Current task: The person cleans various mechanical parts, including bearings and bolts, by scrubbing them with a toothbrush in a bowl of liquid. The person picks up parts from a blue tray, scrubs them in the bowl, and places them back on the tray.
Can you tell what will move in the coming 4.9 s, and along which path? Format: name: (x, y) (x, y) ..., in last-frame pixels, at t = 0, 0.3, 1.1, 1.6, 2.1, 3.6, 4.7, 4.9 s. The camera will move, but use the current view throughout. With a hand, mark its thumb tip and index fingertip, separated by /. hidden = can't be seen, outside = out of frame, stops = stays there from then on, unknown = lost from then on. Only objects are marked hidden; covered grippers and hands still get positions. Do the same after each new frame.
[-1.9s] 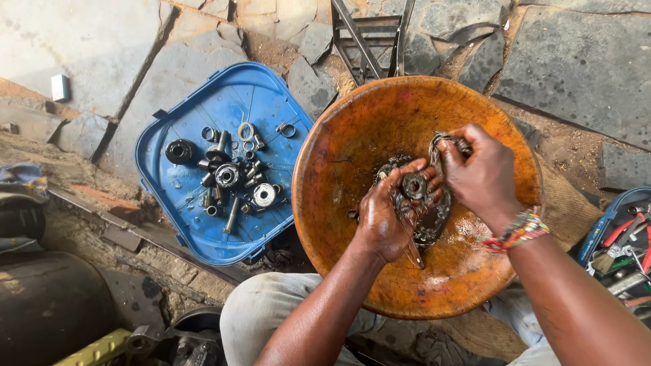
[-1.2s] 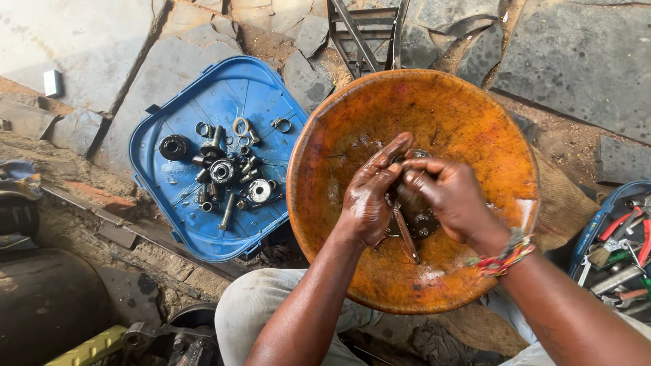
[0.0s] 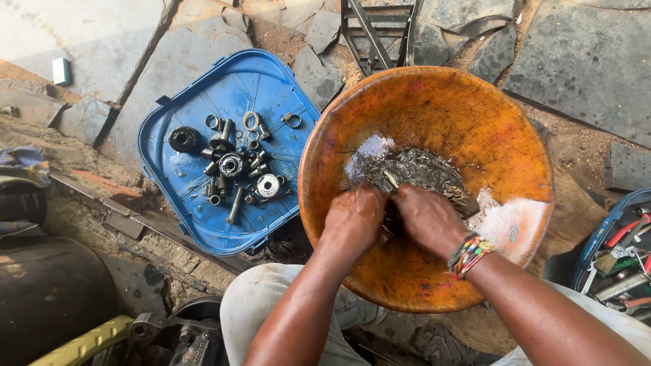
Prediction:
toothbrush: (393, 183) (393, 183) (442, 146) (404, 182) (410, 177) (410, 170) (403, 178) (416, 167)
small black metal cup: hidden hidden (394, 152) (395, 157) (391, 160) (395, 165) (393, 173) (407, 160)
round metal retainer ring: hidden hidden (384, 170) (384, 174) (385, 177) hidden hidden (394, 179)
left hand: (376, 209)/(378, 205) (372, 207)/(372, 194) (376, 147)/(390, 138) (384, 149)/(399, 146) (383, 150)/(397, 145) (391, 156)/(399, 154) (382, 153)/(402, 160) (392, 153)/(410, 147)
right hand: (408, 203)/(395, 200) (421, 181)/(430, 165) (455, 177)/(443, 151) (425, 205)/(406, 184) (423, 200)/(409, 174) (441, 200)/(415, 174) (447, 200)/(411, 178) (453, 194)/(420, 164)

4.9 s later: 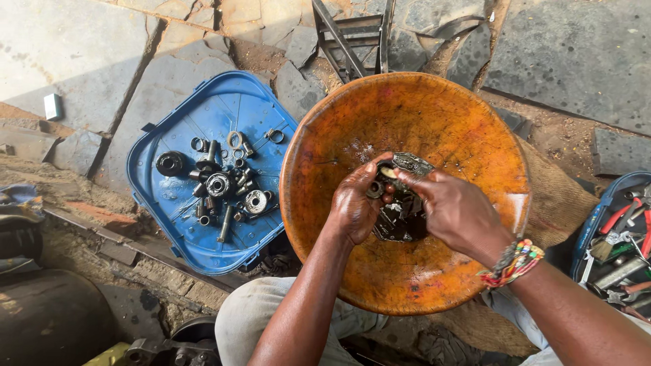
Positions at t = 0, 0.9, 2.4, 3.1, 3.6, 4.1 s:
toothbrush: (395, 176) (387, 181) (418, 174) (390, 186) (387, 194) (399, 183)
small black metal cup: (386, 170) (376, 174) (365, 177) (379, 182) (374, 185) (380, 186)
round metal retainer ring: (374, 189) (368, 194) hidden hidden hidden (372, 203)
left hand: (370, 164)/(388, 157) (364, 161)/(381, 171) (380, 172)/(380, 162) (378, 171)/(383, 171) (373, 170)/(381, 170) (374, 170)/(384, 179)
right hand: (431, 200)/(397, 173) (433, 202)/(391, 186) (436, 201)/(418, 173) (419, 214)/(396, 195) (419, 215)/(387, 193) (437, 197)/(400, 186)

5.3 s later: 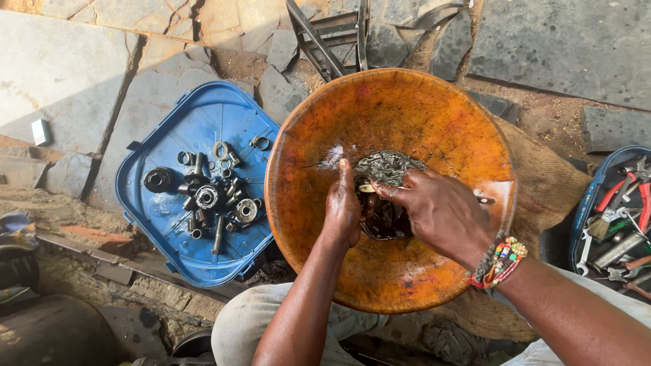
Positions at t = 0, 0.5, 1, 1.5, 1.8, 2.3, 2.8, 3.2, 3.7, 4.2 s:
toothbrush: (374, 189) (376, 178) (374, 192) (382, 187) (397, 181) (381, 180) (380, 189) (384, 179) (385, 176) (387, 173)
left hand: (342, 161)/(367, 184) (342, 159)/(367, 181) (348, 162)/(369, 184) (351, 165)/(367, 181) (346, 160)/(360, 163) (354, 164)/(372, 173) (351, 161)/(370, 164) (353, 157)/(373, 167) (367, 167)/(375, 170) (359, 164)/(368, 166)
right hand: (412, 198)/(375, 190) (410, 200)/(381, 181) (409, 215)/(377, 201) (417, 192)/(386, 189) (422, 192)/(403, 181) (407, 198)/(380, 187) (402, 202)/(371, 191) (409, 196)/(381, 182) (410, 220)/(388, 196) (413, 194)/(384, 179)

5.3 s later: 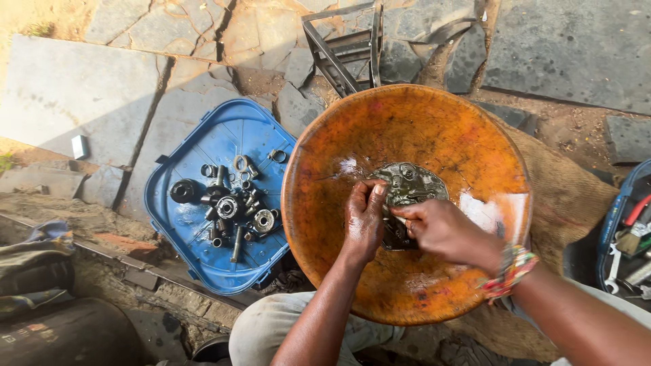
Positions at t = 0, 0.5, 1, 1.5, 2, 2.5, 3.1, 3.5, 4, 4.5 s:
toothbrush: (401, 219) (389, 242) stops
small black metal cup: hidden hidden hidden hidden (403, 185) (427, 169) (465, 165) (429, 170) (404, 181) (420, 173)
left hand: (380, 184)/(384, 183) (392, 174)/(388, 181) (396, 171)/(398, 180) (367, 176)/(374, 183) (388, 185)/(396, 189) (393, 181)/(394, 182) (359, 173)/(370, 176) (367, 171)/(391, 169) (368, 172)/(396, 169) (379, 176)/(384, 169)

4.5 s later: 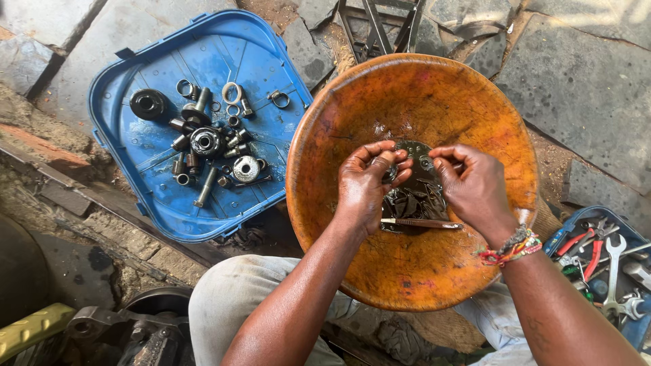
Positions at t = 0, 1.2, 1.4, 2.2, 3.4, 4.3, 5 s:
toothbrush: (420, 223) (420, 223) (420, 223) (448, 154) (440, 156) (447, 183) (431, 155)
left hand: (390, 153)/(393, 146) (410, 164)/(407, 162) (385, 144)/(382, 152) (365, 141)/(366, 139) (360, 140)/(364, 145) (409, 167)/(411, 161) (406, 160)/(408, 158)
right hand: (434, 163)/(428, 157) (414, 173)/(413, 155) (414, 197)/(422, 170) (448, 171)/(458, 147) (422, 183)/(417, 174) (437, 164)/(432, 162) (419, 185)/(420, 166)

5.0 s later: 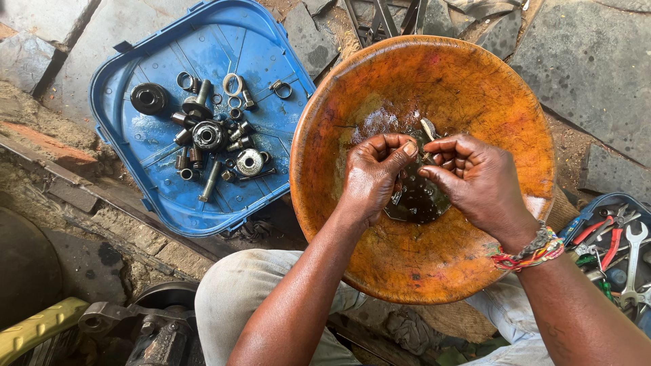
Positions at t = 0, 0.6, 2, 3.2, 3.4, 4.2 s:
toothbrush: (433, 140) (435, 147) (439, 167) (421, 139) (441, 153) (446, 169)
small black metal cup: hidden (412, 148) (392, 161) (389, 164) hidden hidden
oily rag: (455, 138) (458, 138) (442, 146) hidden hidden (454, 140)
left hand: (412, 147)/(413, 145) (408, 147)/(412, 138) (383, 130)/(401, 130) (397, 135)/(402, 132) (270, 89)/(279, 84) (202, 47)/(197, 45)
right hand: (425, 173)/(426, 153) (432, 166)/(424, 145) (446, 153)/(439, 136) (425, 159)/(426, 142) (438, 165)/(436, 147) (461, 169)/(460, 152)

